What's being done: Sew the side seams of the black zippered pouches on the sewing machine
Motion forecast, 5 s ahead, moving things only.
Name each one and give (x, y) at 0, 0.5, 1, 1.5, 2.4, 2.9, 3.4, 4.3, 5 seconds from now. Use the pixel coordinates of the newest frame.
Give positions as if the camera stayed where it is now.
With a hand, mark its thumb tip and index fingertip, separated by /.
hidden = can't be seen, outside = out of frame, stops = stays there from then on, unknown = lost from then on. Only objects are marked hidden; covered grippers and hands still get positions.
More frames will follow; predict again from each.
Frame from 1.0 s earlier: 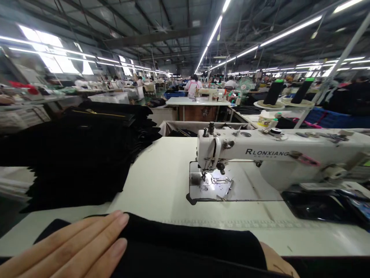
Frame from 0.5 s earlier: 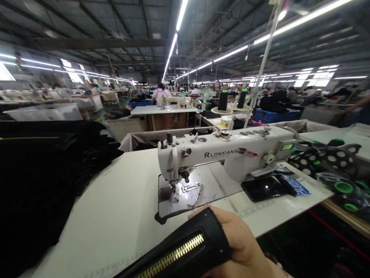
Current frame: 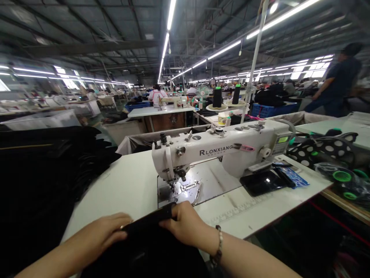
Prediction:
black zippered pouch: (147, 251) (139, 272) (139, 271) (138, 271) (141, 273) (142, 269) (153, 224) (153, 226) (152, 231)
left hand: (128, 236)/(135, 233) (154, 219)/(159, 213) (158, 215)/(159, 216) (161, 211)/(159, 215) (169, 209)/(165, 214) (164, 207)/(163, 214) unknown
right hand: (163, 225)/(168, 232) (169, 232)/(180, 245) (168, 230)/(180, 241) (168, 228)/(181, 235) (178, 235)/(176, 237) (180, 233)/(176, 234) (178, 203)/(179, 208) (177, 209)/(175, 210) (178, 210)/(175, 211)

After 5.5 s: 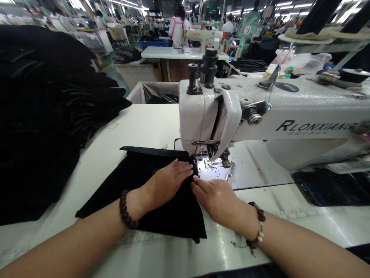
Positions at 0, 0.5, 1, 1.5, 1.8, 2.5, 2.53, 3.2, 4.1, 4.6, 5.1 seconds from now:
black zippered pouch: (142, 181) (146, 173) (148, 177) (144, 179) (145, 182) (145, 180) (146, 179) (160, 175) (157, 173) (152, 183) (152, 183)
left hand: (182, 177)/(194, 173) (184, 169)/(193, 166) (188, 226)/(193, 182) (185, 199)/(193, 197) (184, 198)/(194, 203) (187, 191)/(195, 183) (187, 191)/(194, 182) (181, 181)/(184, 180) (185, 185)/(189, 182) (192, 212)/(203, 207) (195, 220)/(203, 212)
right hand: (199, 192)/(194, 191) (200, 181)/(194, 180) (213, 178)/(217, 174) (208, 215)/(207, 205) (205, 221)/(204, 212) (206, 225)/(199, 220) (206, 225)/(199, 220) (202, 203)/(196, 186) (198, 222)/(197, 202) (209, 236)/(206, 226) (212, 245)/(207, 234)

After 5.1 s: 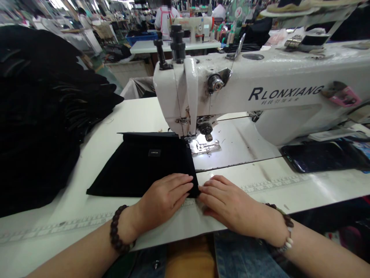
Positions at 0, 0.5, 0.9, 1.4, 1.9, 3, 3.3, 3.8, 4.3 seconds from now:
black zippered pouch: (146, 164) (146, 166) (146, 167) (145, 167) (146, 159) (143, 134) (143, 133) (143, 132) (138, 201)
left hand: (187, 192)/(194, 186) (189, 197)/(194, 191) (190, 200)/(196, 194) (190, 203)/(196, 194) (183, 190)/(192, 186) (179, 149)/(185, 150) (180, 148)/(185, 149) (180, 148)/(185, 148) (175, 158)/(182, 155)
right hand: (203, 211)/(199, 204) (204, 217)/(197, 201) (204, 218)/(198, 202) (205, 209)/(196, 198) (199, 199)/(195, 187) (190, 167)/(191, 163) (190, 167)/(191, 163) (190, 167)/(191, 163) (193, 168)/(193, 164)

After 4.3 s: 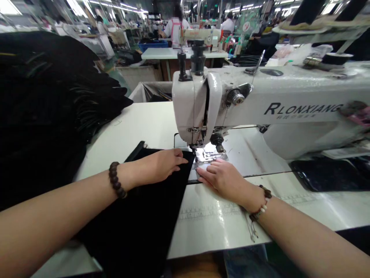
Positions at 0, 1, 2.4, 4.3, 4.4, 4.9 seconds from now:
black zippered pouch: (142, 208) (163, 232) (159, 228) (162, 226) (162, 215) (164, 176)
left hand: (181, 165)/(188, 162) (196, 198)/(197, 179) outside outside outside (195, 224)/(197, 227)
right hand: (199, 178)/(199, 173) (207, 191)/(207, 190) outside outside outside (210, 233)/(212, 237)

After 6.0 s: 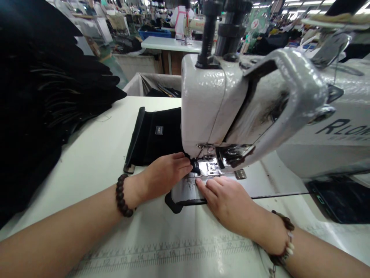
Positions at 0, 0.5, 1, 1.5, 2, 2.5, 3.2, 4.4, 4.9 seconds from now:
black zippered pouch: (160, 139) (159, 136) (154, 178) (146, 249) (135, 232) (133, 248) (142, 205) (144, 173) (146, 166)
left hand: (185, 168)/(189, 172) (185, 160)/(192, 165) unknown
right hand: (207, 194)/(196, 181) (206, 192)/(197, 181) (213, 196)/(204, 190) (213, 206)/(203, 199) (244, 276)/outside outside (220, 253)/(205, 228) (225, 195)/(235, 203) (207, 191)/(204, 187)

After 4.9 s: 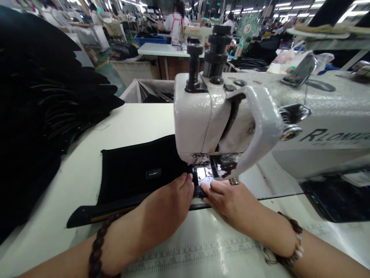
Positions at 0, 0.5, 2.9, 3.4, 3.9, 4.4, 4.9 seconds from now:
black zippered pouch: (145, 174) (144, 162) hidden hidden hidden hidden hidden
black zippered pouch: (14, 42) (14, 42) (14, 42) (14, 42) hidden hidden outside
left hand: (182, 202)/(192, 186) (183, 187)/(193, 175) unknown
right hand: (205, 196)/(202, 192) (211, 181)/(199, 173) (217, 194)/(210, 197) unknown

